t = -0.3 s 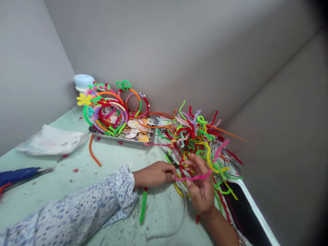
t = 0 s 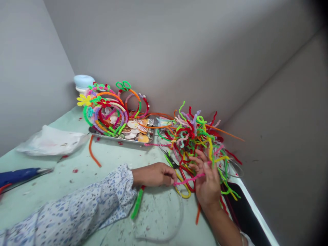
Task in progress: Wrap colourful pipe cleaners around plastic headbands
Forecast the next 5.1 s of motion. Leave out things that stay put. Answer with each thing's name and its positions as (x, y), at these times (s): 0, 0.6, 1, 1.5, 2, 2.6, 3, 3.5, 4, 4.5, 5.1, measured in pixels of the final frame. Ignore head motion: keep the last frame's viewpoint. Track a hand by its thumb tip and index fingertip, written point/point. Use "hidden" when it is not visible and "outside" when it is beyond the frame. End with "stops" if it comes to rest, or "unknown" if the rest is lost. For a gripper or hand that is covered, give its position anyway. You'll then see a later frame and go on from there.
grey plastic headband partly wrapped in green and red: (178, 193) (176, 198) (174, 200) (182, 173) (178, 171) (176, 171) (176, 172) (175, 172) (175, 173) (175, 175) (175, 172)
pink pipe cleaner: (202, 175) (206, 178) (214, 195) (192, 147) (192, 147) (191, 147) (194, 152) (199, 160) (195, 155) (203, 169) (200, 201)
left hand: (173, 184)/(176, 188) (176, 190)/(177, 193) (175, 192)/(176, 194) (177, 167)/(176, 170) (175, 169)/(178, 170) (173, 169)/(177, 167) (170, 169)/(175, 171) (169, 169)/(173, 170) (171, 163)/(170, 168) (174, 167)/(169, 173) (173, 168)/(172, 172)
right hand: (206, 163)/(203, 153) (207, 161)/(202, 151) (219, 160)/(212, 151) (186, 169)/(180, 167) (181, 168)/(180, 166) (179, 169)/(178, 168) (179, 171)/(177, 168) (179, 170)/(175, 168) (177, 172)/(175, 174) (178, 175)/(174, 173) (177, 171)/(174, 172)

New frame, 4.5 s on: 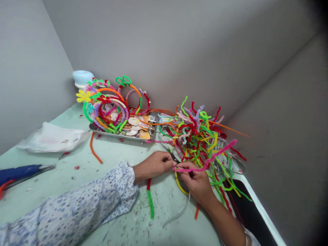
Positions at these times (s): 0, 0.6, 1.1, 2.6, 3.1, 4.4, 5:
pink pipe cleaner: (206, 165) (204, 197) (199, 203) (189, 200) (189, 200) (186, 201) (184, 202)

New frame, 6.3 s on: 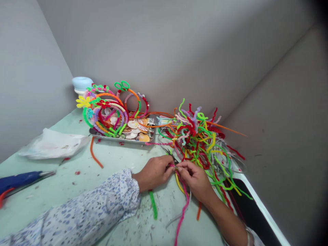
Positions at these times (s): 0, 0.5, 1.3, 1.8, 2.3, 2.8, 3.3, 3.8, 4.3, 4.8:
grey plastic headband partly wrapped in green and red: (176, 167) (175, 167) (177, 167) (181, 163) (182, 160) (183, 164) (184, 165) (184, 165) (181, 167) (181, 169)
pink pipe cleaner: (187, 202) (187, 201) (187, 200) (193, 198) (199, 193) (203, 191) (200, 187) (192, 181) (193, 167) (195, 166)
left hand: (174, 169)/(173, 169) (173, 169)/(172, 169) (175, 168)/(175, 167) (176, 162)/(176, 165) (179, 162)/(177, 166) (180, 163)/(178, 169) (180, 165)/(177, 169) (179, 166)/(176, 171) (179, 170)/(178, 175) (178, 173)/(177, 177)
right hand: (179, 168)/(176, 169) (179, 168)/(176, 169) (180, 166)/(178, 168) (187, 162)/(182, 161) (177, 170)/(176, 162) (182, 167)/(178, 164) (182, 168)/(178, 166) (183, 168)/(178, 168) (182, 171)/(179, 174) (181, 171)/(178, 178)

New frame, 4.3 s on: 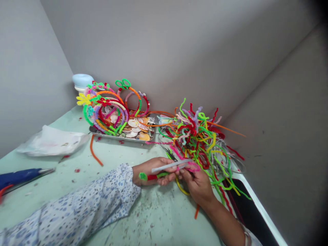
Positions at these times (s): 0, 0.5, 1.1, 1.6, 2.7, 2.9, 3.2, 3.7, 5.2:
pink pipe cleaner: (193, 167) (195, 166) (199, 164) (225, 185) (207, 160) (199, 155) (198, 155) (198, 156) (197, 158)
left hand: (179, 169)/(178, 174) (178, 172)/(177, 176) (178, 171)/(180, 176) (180, 172)/(181, 178) (181, 168)/(179, 171) (179, 162)/(176, 165) (180, 163)/(178, 163) (179, 164)/(177, 164) (178, 165)/(177, 164)
right hand: (182, 170)/(179, 174) (181, 170)/(178, 177) (181, 170)/(177, 172) (182, 169)/(179, 175) (182, 165)/(179, 160) (181, 165)/(179, 164) (184, 164)/(182, 163) (183, 166)/(181, 164) (184, 164)/(182, 167)

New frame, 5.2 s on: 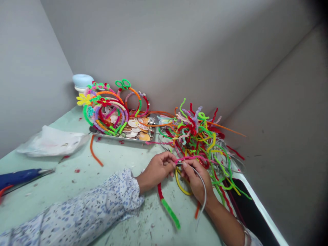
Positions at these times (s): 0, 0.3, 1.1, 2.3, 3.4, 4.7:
pink pipe cleaner: (197, 157) (197, 161) (196, 166) (198, 169) (186, 196) (196, 203)
left hand: (178, 165)/(178, 163) (177, 165)/(177, 164) (176, 158)/(176, 164) (179, 163)/(175, 170) (180, 161)/(176, 165) (177, 164)/(177, 167)
right hand: (185, 164)/(182, 167) (184, 164)/(182, 167) (184, 165)/(181, 167) (183, 166)/(181, 168) (180, 173)/(179, 169) (180, 167)/(178, 165)

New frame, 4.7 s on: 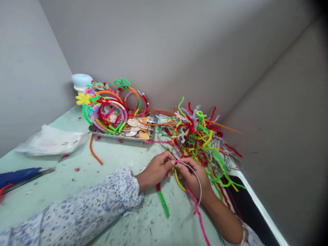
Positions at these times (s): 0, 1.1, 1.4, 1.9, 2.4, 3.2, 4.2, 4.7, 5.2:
grey plastic headband partly wrapped in green and red: (180, 162) (181, 165) (181, 166) (181, 166) (181, 167) (180, 170) (180, 161) stops
pink pipe cleaner: (194, 199) (189, 201) (189, 201) (188, 200) (187, 201) (196, 210) (184, 159) (181, 158) (181, 157)
left hand: (176, 162)/(175, 164) (178, 163)/(175, 166) (177, 164)/(174, 167) (177, 165)/(174, 167) (177, 166)/(174, 168) (175, 169)/(173, 171) (174, 159)/(172, 161) stops
right hand: (179, 164)/(177, 163) (180, 167)/(178, 167) (180, 168)/(178, 168) (181, 169)/(178, 168) (181, 171)/(179, 170) (181, 174)/(176, 170) (195, 162)/(191, 163) (184, 168)/(182, 166) (183, 166)/(182, 167)

